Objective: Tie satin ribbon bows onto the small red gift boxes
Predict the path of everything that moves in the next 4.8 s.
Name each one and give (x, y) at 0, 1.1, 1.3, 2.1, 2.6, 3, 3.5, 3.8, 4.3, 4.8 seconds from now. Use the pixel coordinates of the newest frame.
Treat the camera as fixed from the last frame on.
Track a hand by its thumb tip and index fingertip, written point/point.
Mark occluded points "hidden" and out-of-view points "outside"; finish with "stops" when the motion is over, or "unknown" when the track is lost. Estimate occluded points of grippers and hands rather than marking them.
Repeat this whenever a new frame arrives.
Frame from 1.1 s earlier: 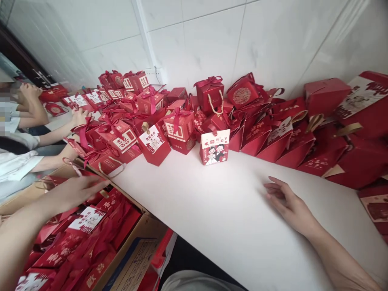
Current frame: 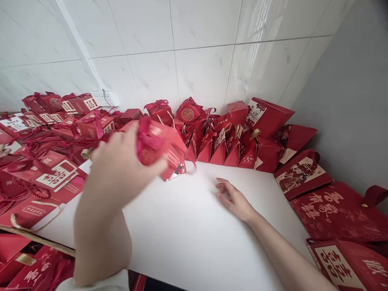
small red hexagonal gift box with satin ribbon bow: (161, 145) (195, 186) (196, 187) (195, 190) (199, 196) (200, 195) stops
left hand: (168, 155)/(143, 128) (195, 186)/(174, 190) (192, 185)/(177, 188) (198, 182)/(196, 182) (204, 189)/(199, 188) (198, 185)/(201, 178) (199, 184)/(195, 176) (199, 185)/(198, 175) (199, 186)/(190, 182) (202, 174)/(190, 180)
right hand: (219, 192)/(217, 180) (201, 168)/(210, 179) (205, 167)/(212, 174) (202, 179)/(209, 190) (200, 173)/(214, 184) (203, 175)/(214, 186) (203, 175)/(217, 183) (203, 174)/(216, 185) (204, 174)/(215, 185) (207, 178)/(215, 188)

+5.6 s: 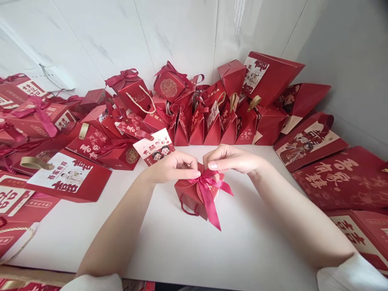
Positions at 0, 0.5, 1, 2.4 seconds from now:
left hand: (202, 175)/(189, 179) (199, 189)/(192, 191) (201, 175)/(185, 182) (204, 185)/(196, 182)
right hand: (208, 169)/(216, 180) (205, 180)/(212, 186) (204, 175)/(215, 182) (202, 158)/(198, 163)

